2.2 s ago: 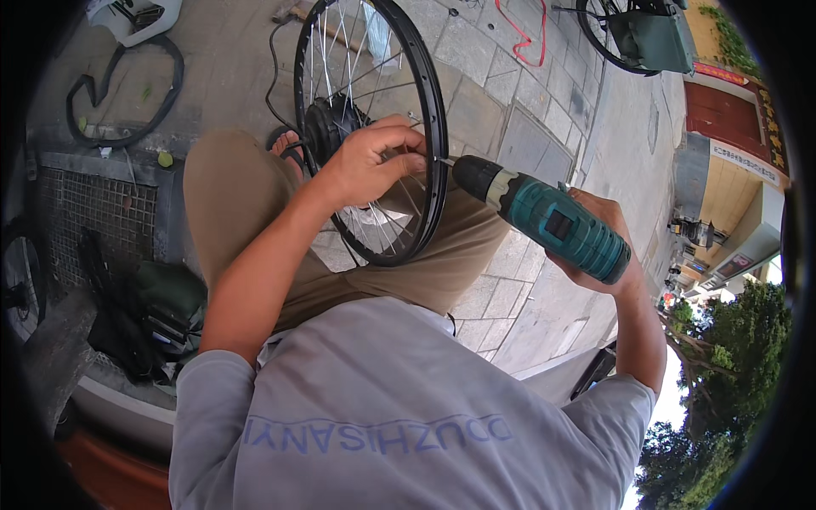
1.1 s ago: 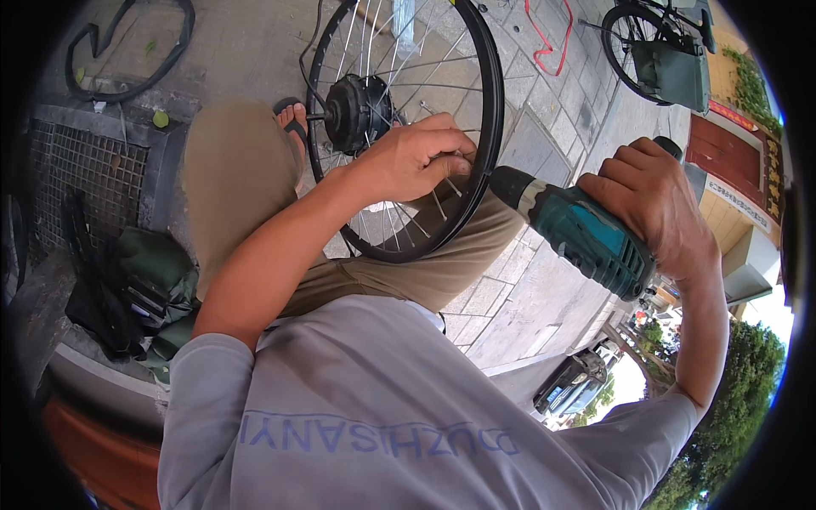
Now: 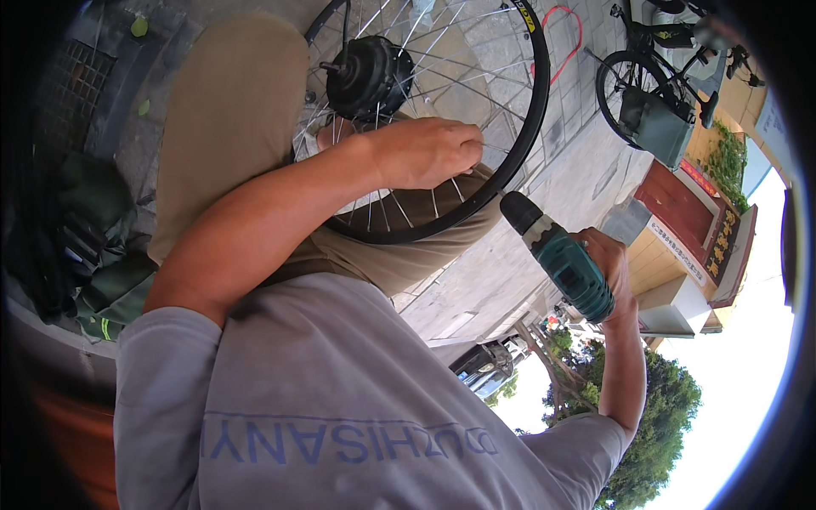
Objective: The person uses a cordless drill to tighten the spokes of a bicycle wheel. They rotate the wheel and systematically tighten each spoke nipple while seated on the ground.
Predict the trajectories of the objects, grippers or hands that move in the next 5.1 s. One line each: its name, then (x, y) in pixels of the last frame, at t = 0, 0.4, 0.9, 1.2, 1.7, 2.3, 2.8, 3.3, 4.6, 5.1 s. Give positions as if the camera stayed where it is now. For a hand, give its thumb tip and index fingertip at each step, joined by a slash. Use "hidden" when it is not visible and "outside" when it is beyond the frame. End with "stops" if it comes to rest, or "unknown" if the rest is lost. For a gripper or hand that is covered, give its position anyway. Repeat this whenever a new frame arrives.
teal cordless drill: (561, 259) (563, 256) (561, 256) (557, 282) (501, 281) (489, 261) (493, 248) (512, 292) (528, 273) (522, 276)
black bicycle wheel with hub motor: (418, 97) (416, 97) (417, 103) (420, 108) (409, 118) (408, 102) (410, 98) (402, 95) (411, 95) (415, 99)
left hand: (461, 168)/(465, 159) (461, 169)/(463, 161) (498, 145)/(488, 131) (505, 179)/(481, 150) (412, 219)/(426, 182) (392, 156)/(438, 158) (396, 150)/(443, 159) (399, 158)/(435, 159) (417, 146)/(459, 127) (413, 152)/(460, 133)
right hand: (564, 265)/(565, 247) (565, 260)/(569, 242) (572, 260)/(575, 233) (568, 290)/(578, 263) (505, 294)/(519, 266) (481, 285)/(493, 264) (467, 273)/(470, 260) (541, 275)/(549, 258) (533, 270)/(542, 254) (526, 276)/(535, 261)

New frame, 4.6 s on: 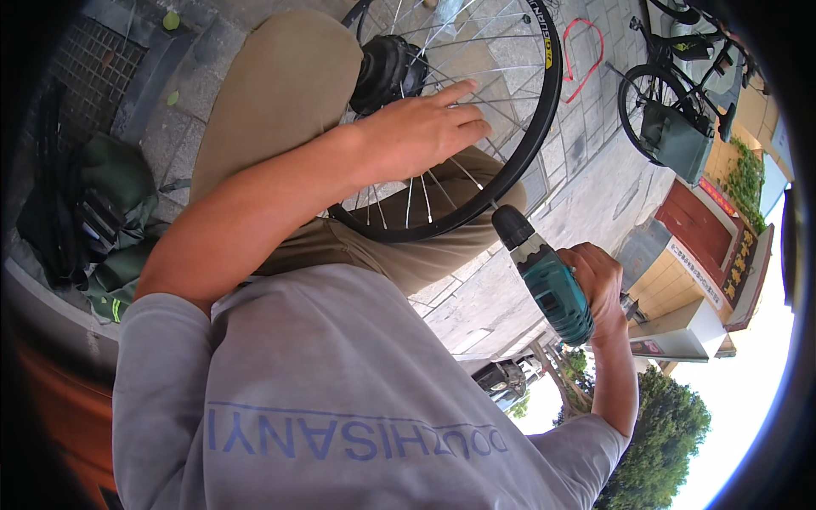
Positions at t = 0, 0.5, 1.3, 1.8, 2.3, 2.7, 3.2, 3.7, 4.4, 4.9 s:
teal cordless drill: (547, 278) (541, 281) (545, 282) (542, 283) (542, 283) (541, 285) (541, 274) (563, 142) (533, 110) (529, 115)
black bicycle wheel with hub motor: (436, 96) (439, 99) (439, 99) (438, 103) (438, 104) (438, 108) (432, 110) (440, 121) (438, 103) (437, 110)
left hand: (441, 146)/(482, 128) (436, 151)/(483, 134) (457, 178)/(485, 137) (455, 182)/(483, 142) (457, 184)/(482, 142) (455, 186)/(481, 143) (451, 172)/(480, 129) (505, 163)/(502, 143) outside (452, 69)/(461, 46)
right hand: (552, 275)/(562, 258) (545, 281)/(555, 265) (544, 283)/(554, 265) (543, 287)/(551, 269) (542, 285)/(551, 270) (541, 288)/(546, 270) (551, 288)/(555, 259) (533, 133)/(545, 113) (494, 113)/(501, 94) (498, 114)/(504, 96)

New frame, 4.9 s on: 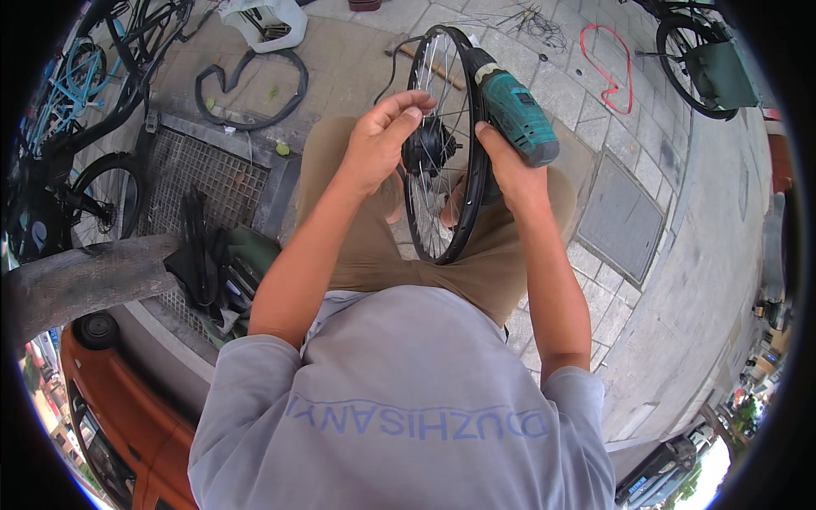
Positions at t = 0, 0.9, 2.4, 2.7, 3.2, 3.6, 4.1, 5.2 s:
teal cordless drill: (511, 112) (567, 196) (636, 221) (644, 213) (583, 189) (584, 177) (582, 164) (584, 164)
black bicycle wheel with hub motor: (445, 144) (449, 143) (463, 146) (461, 142) (457, 131) (456, 129) (454, 129) (452, 123)
left hand: (414, 108)/(427, 95) (468, 163)/(490, 121) (504, 173)/(507, 155) (506, 158)/(508, 137) (482, 148)/(488, 140) (478, 141)/(478, 137) (481, 145)/(484, 136) (484, 139)/(491, 128)
right hand: (484, 124)/(488, 112) (528, 213)/(533, 194) (611, 254)/(613, 231) (628, 245)/(626, 226) (607, 181)/(593, 144) (605, 168)/(591, 137) (605, 154)/(590, 125) (609, 154)/(600, 132)

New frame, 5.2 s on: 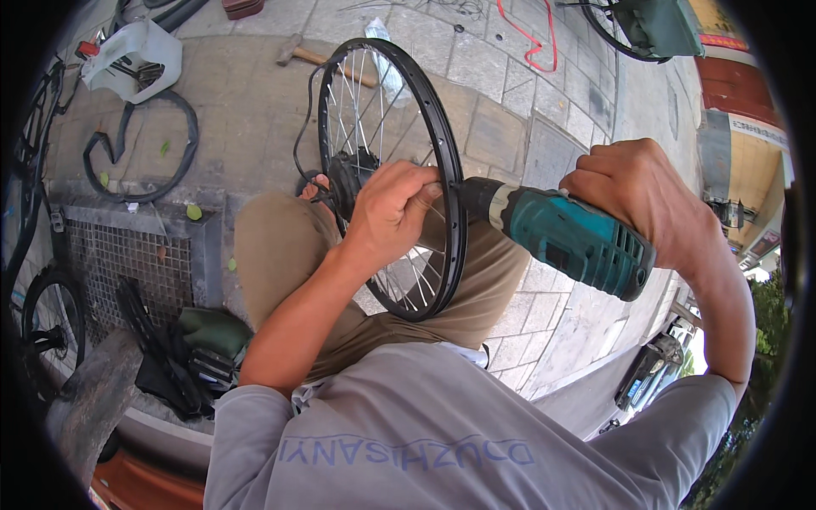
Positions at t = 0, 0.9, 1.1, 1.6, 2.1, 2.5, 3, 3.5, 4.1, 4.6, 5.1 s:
teal cordless drill: (566, 236) (587, 234) (594, 216) (598, 218) (607, 176) (553, 137) (566, 264) (552, 263) (556, 260) (559, 257) (564, 265)
black bicycle wheel with hub motor: (391, 177) (399, 180) (390, 182) (392, 184) (387, 189) (381, 196) (385, 193) (393, 192) (391, 187) (390, 188) (395, 183)
left hand: (434, 190)/(441, 177) (451, 197)/(458, 183) (445, 188)/(452, 176) (453, 186)/(462, 178) (430, 143)/(439, 130) (469, 197)/(429, 177) (431, 238)/(436, 218) (419, 219)/(423, 198) (425, 206)/(454, 194) (427, 207)/(447, 196) (433, 213)/(446, 201)
right hand: (594, 220)/(587, 197) (599, 228)/(605, 206) (600, 215)/(597, 185) (607, 217)/(595, 186) (615, 199)/(606, 168) (514, 156)/(515, 134) (552, 291)/(554, 271) (542, 291)/(546, 270) (550, 292)/(551, 268) (556, 294)/(557, 269) (573, 296)/(579, 275)

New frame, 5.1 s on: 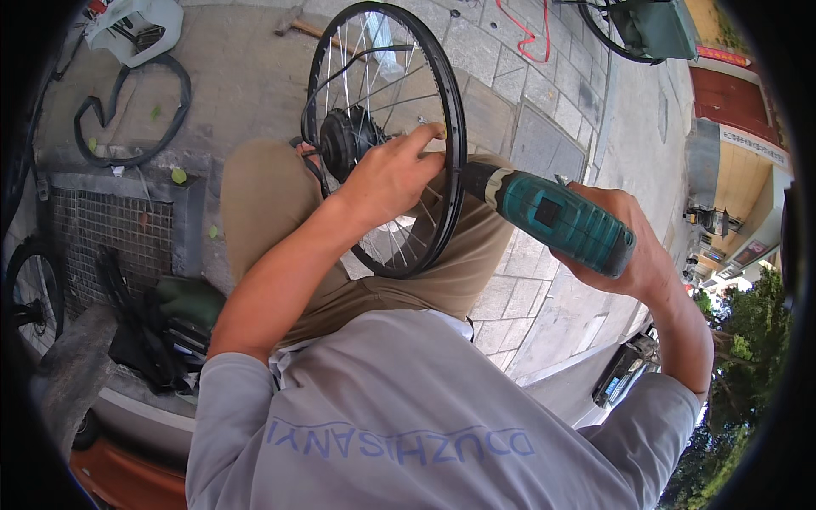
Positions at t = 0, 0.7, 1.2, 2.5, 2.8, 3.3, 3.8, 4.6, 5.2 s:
teal cordless drill: (555, 217) (574, 221) (578, 219) (560, 207) (525, 268) (526, 254) (520, 232) (528, 227) (554, 195)
black bicycle wheel with hub motor: (385, 139) (389, 142) (389, 141) (383, 141) (381, 156) (378, 153) (369, 143) (374, 142) (379, 140)
left hand: (421, 170)/(436, 159) (445, 169)/(449, 154) (447, 168)/(451, 155) (446, 118)/(459, 118) (450, 161)/(430, 175) (406, 195)/(425, 179) (378, 178)/(388, 115) (380, 173)/(397, 126) (389, 170)/(414, 128)
right hand: (564, 250)/(570, 227) (573, 247)/(573, 232) (575, 247)/(573, 233) (572, 240)/(571, 215) (543, 287)/(536, 251) (526, 280)/(535, 263) (530, 261)/(530, 229) (545, 259)/(537, 219) (558, 227)/(553, 200)

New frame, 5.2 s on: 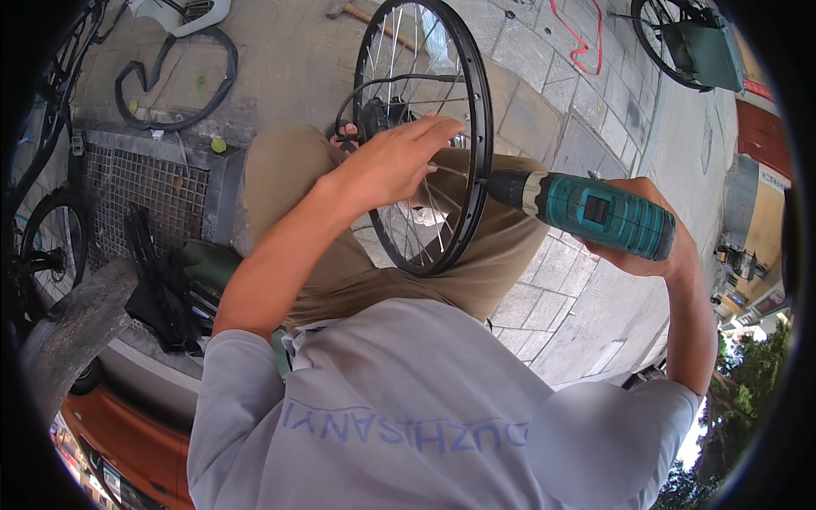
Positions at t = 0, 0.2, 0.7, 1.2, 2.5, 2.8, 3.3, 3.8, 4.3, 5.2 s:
teal cordless drill: (589, 213) (606, 217) (620, 233) (618, 237) (592, 247) (580, 245) (535, 316) (532, 294) (518, 306) (545, 312)
black bicycle wheel with hub motor: (422, 134) (424, 137) (426, 136) (427, 136) (422, 139) (419, 142) (426, 147) (434, 151) (436, 148) (445, 150)
left hand: (429, 164)/(458, 126) (432, 165)/(467, 130) (435, 166)/(471, 127) (434, 170)/(472, 130) (453, 177)/(477, 129) (494, 146)/(490, 129) (451, 237)/(465, 202) (445, 250)/(462, 194) (443, 242)/(458, 195) (483, 257)/(491, 200)
right hand: (589, 246)/(587, 218) (605, 245)/(604, 222) (618, 263)/(617, 242) (613, 269)/(615, 249) (599, 265)/(590, 224) (594, 274)/(593, 241) (554, 328)/(550, 294) (537, 314)/(553, 302) (532, 316)/(540, 286) (562, 313)/(568, 290)

